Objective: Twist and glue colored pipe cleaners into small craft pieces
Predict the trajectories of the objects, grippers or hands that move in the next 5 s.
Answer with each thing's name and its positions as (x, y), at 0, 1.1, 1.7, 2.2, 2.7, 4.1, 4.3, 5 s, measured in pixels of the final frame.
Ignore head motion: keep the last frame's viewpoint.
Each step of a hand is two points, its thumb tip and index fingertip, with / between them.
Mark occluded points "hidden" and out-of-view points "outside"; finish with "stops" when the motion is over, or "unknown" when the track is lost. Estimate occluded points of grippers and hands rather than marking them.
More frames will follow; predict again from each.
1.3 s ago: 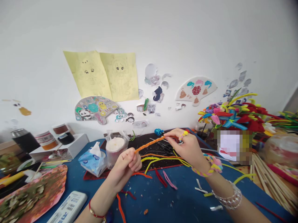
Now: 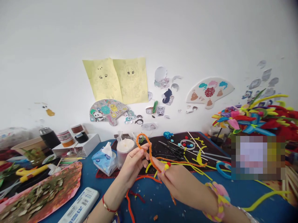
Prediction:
orange twisted pipe cleaner: (150, 147) (151, 163) (168, 142) (152, 142) (163, 171) (165, 176) (164, 175) (162, 168)
left hand: (144, 150)/(148, 149) (151, 159)/(153, 158) (158, 161)/(161, 165) (123, 146)/(127, 153) (162, 172)/(163, 185) (163, 180)/(166, 185) (163, 178)/(166, 184) (157, 168)/(163, 177)
right hand: (161, 173)/(149, 156) (152, 178)/(155, 186) (170, 148)/(169, 154) (175, 150)/(173, 155) (165, 170)/(156, 163) (173, 171)/(168, 175) (172, 172)/(166, 175) (174, 169)/(164, 168)

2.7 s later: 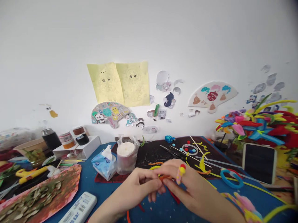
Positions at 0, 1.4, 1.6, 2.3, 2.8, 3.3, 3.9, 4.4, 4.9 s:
orange twisted pipe cleaner: (164, 178) (167, 184) (166, 183) (164, 175) (170, 191) (171, 192) (168, 200) (170, 214) (170, 215)
left hand: (163, 180)/(164, 193) (164, 189)/(167, 194) (163, 186)/(167, 193) (158, 175)/(164, 185) (156, 192)/(153, 180) (156, 198)/(151, 186) (166, 186)/(162, 191) (169, 195)/(165, 200) (169, 195)/(165, 196)
right hand: (166, 178)/(156, 169) (175, 179)/(169, 183) (174, 180)/(167, 183) (175, 177)/(165, 176) (178, 190)/(175, 191) (179, 191)/(174, 193) (171, 188)/(169, 189) (175, 190)/(167, 190) (174, 189)/(166, 189)

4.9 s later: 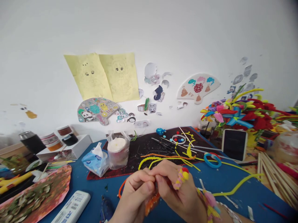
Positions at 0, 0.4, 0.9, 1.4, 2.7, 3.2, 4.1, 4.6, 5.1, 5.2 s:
orange twisted pipe cleaner: (153, 200) (152, 197) (155, 195) (153, 189) (163, 182) (160, 187) (144, 168) (151, 157) (151, 155) (150, 154)
left hand: (152, 183)/(150, 184) (154, 180)/(153, 181) (150, 174)/(152, 181) (153, 173)/(153, 178) (163, 178)/(162, 180) (163, 184)/(162, 189) (143, 162)/(145, 174) (147, 163)/(148, 171) (145, 162)/(150, 169) (143, 159)/(147, 166)
right hand: (157, 177)/(150, 178) (156, 176)/(150, 178) (156, 171)/(150, 175) (154, 171)/(152, 175) (158, 160)/(153, 163) (157, 158)/(151, 157) (153, 162)/(146, 160) (157, 156)/(148, 150) (160, 154)/(149, 151) (159, 154)/(149, 149)

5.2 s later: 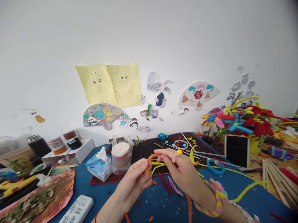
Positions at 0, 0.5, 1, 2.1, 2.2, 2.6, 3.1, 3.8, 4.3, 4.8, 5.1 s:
orange twisted pipe cleaner: (154, 156) (149, 162) (153, 190) (153, 165) (153, 165) (150, 168) (150, 172) (150, 177) (153, 188) (159, 170) (160, 170)
left hand: (148, 161)/(151, 168) (140, 156)/(146, 158) (148, 166)/(147, 169) (147, 167)/(149, 164) (146, 167)/(149, 164) (144, 169)/(147, 165) (143, 166)/(147, 166) (148, 167)/(149, 175) (155, 186)/(156, 187) (155, 177)/(154, 180) (156, 178)/(157, 180)
right hand: (163, 157)/(154, 152) (155, 168)/(145, 157) (150, 171)/(146, 168) (155, 168)/(149, 166) (154, 169)/(149, 167) (153, 170)/(146, 171) (155, 174)/(149, 175) (155, 175)/(152, 178) (156, 180)/(154, 180) (157, 173)/(155, 174) (157, 174)/(156, 173)

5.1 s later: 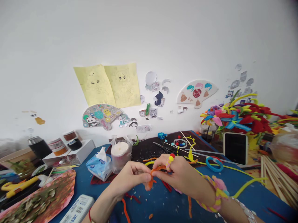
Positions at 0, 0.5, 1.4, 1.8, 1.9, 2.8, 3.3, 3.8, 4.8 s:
orange twisted pipe cleaner: (157, 168) (157, 167) (156, 169) (158, 165) (158, 165) (180, 197) (176, 201) (151, 172) (177, 199)
left hand: (153, 177)/(154, 179) (150, 170)/(150, 174) (147, 162)/(147, 163) (148, 166)/(147, 164) (148, 166)/(148, 165) (144, 165)/(144, 163) (146, 169)/(148, 167) (147, 174)/(147, 179) (148, 172)/(147, 184)
right hand: (154, 173)/(153, 171) (154, 169)/(153, 171) (151, 171)/(147, 170) (153, 166)/(149, 165) (153, 167)/(150, 166) (151, 163)/(151, 175) (153, 167)/(160, 178) (155, 174)/(165, 182) (154, 175)/(166, 183)

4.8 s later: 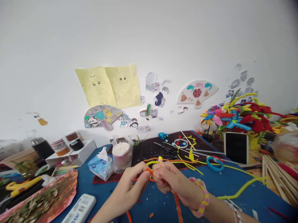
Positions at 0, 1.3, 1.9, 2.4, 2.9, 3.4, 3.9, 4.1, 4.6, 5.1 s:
orange twisted pipe cleaner: (176, 197) (176, 194) (185, 195) (190, 189) (195, 194) (162, 189) (146, 188) (146, 191) (142, 191) (157, 193)
left hand: (149, 171)/(147, 183) (147, 169)/(148, 172) (154, 181)/(152, 184) (154, 171)/(154, 177) (155, 172)/(155, 177) (147, 158)/(148, 160) (146, 158)/(147, 158) (147, 159)/(147, 156) (145, 161)/(144, 161) (145, 165)/(145, 163)
right hand: (154, 173)/(166, 181) (157, 178)/(165, 184) (156, 178)/(168, 184) (156, 167)/(155, 169) (155, 168)/(155, 171) (154, 164)/(145, 158) (151, 167)/(145, 168) (150, 167)/(146, 171) (146, 170)/(145, 172) (148, 168)/(146, 178)

